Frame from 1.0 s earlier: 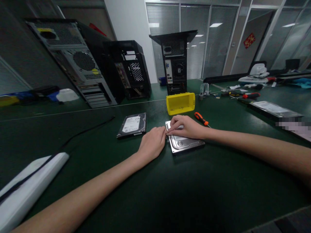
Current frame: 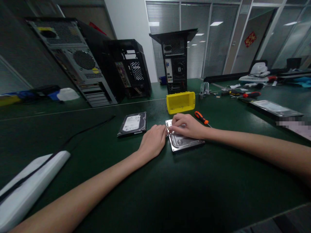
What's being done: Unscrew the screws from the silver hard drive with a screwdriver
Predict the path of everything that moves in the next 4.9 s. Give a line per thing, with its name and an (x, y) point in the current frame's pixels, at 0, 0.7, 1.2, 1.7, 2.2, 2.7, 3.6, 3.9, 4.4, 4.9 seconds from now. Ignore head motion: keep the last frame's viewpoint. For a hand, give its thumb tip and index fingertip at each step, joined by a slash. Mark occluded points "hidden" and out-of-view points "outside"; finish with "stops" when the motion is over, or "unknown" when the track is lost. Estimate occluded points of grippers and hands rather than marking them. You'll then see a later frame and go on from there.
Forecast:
orange and black screwdriver: (205, 120) (205, 120) (205, 120) (205, 121) (195, 92) (193, 101) (188, 101) (188, 102) (185, 103) (177, 106)
left hand: (167, 130)/(166, 136) (167, 129)/(167, 135) (167, 128)/(165, 138) (171, 132)/(166, 139) (169, 129)/(166, 138) (168, 146)/(170, 142) (171, 132)/(170, 132) stops
right hand: (170, 130)/(172, 134) (170, 128)/(172, 133) (172, 115)/(173, 121) (197, 121)/(196, 115) (190, 88)/(183, 80) (189, 93)/(180, 86) (191, 94)/(185, 89) (192, 94)/(184, 88) (189, 96)/(184, 90) (180, 101)/(174, 93)

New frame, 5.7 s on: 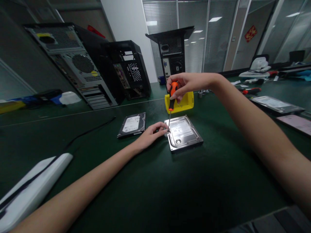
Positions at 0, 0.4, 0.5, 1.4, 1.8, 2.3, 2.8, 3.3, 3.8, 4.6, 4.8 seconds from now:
orange and black screwdriver: (172, 106) (171, 107) (171, 107) (171, 107) (169, 107) (162, 108) stops
right hand: (173, 100)/(168, 93) (172, 101)/(167, 95) (172, 101)/(167, 95) (172, 101)/(167, 95) (170, 101)/(163, 94) (160, 103)/(148, 93) (156, 106)/(151, 95) (153, 91)/(157, 96) (152, 91)/(155, 97) (152, 84)/(142, 94) (155, 88)/(139, 89)

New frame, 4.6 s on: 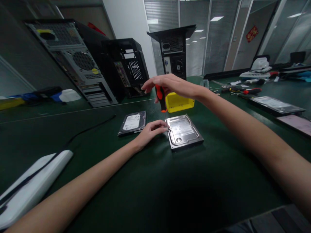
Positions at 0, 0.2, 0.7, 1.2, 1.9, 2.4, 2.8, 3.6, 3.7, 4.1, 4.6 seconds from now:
left hand: (168, 128)/(169, 129) (168, 128)/(169, 129) (169, 130)/(171, 129) (168, 126)/(171, 129) (171, 134)/(171, 130) (171, 134)/(172, 130) (171, 135)/(172, 130) (171, 135)/(172, 130) (171, 135)/(172, 130) (174, 156)/(171, 115) (178, 149)/(173, 118)
right hand: (154, 81)/(144, 91) (156, 86)/(141, 86) (150, 87)/(148, 94) (147, 90)/(153, 94) (150, 88)/(144, 89) (151, 82)/(144, 90) (150, 86)/(147, 92) (151, 82)/(147, 93) (151, 84)/(147, 93) (150, 87)/(149, 93) (154, 87)/(150, 92)

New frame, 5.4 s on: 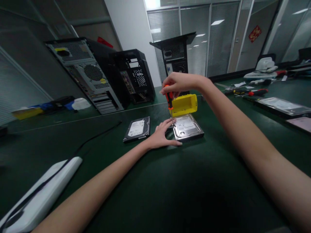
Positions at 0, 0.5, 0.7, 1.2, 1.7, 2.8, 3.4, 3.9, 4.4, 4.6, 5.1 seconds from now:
left hand: (180, 144)/(178, 119) (180, 143)/(178, 120) (180, 143)/(178, 120) (175, 128)/(176, 123) stops

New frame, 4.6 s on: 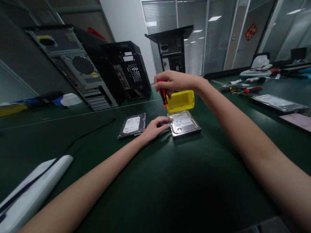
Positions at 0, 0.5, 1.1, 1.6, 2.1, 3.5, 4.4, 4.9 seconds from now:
right hand: (154, 88)/(159, 92) (159, 83)/(161, 92) (154, 86)/(162, 90) (156, 84)/(162, 91) (154, 87)/(160, 91) stops

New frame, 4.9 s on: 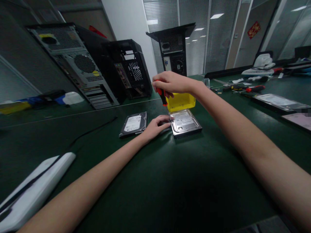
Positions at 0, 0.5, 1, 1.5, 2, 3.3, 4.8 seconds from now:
right hand: (152, 86)/(159, 92) (150, 90)/(150, 90) (150, 91)/(157, 92) (157, 87)/(149, 86) (151, 92)/(157, 91) (151, 86)/(158, 93) (150, 85)/(159, 94)

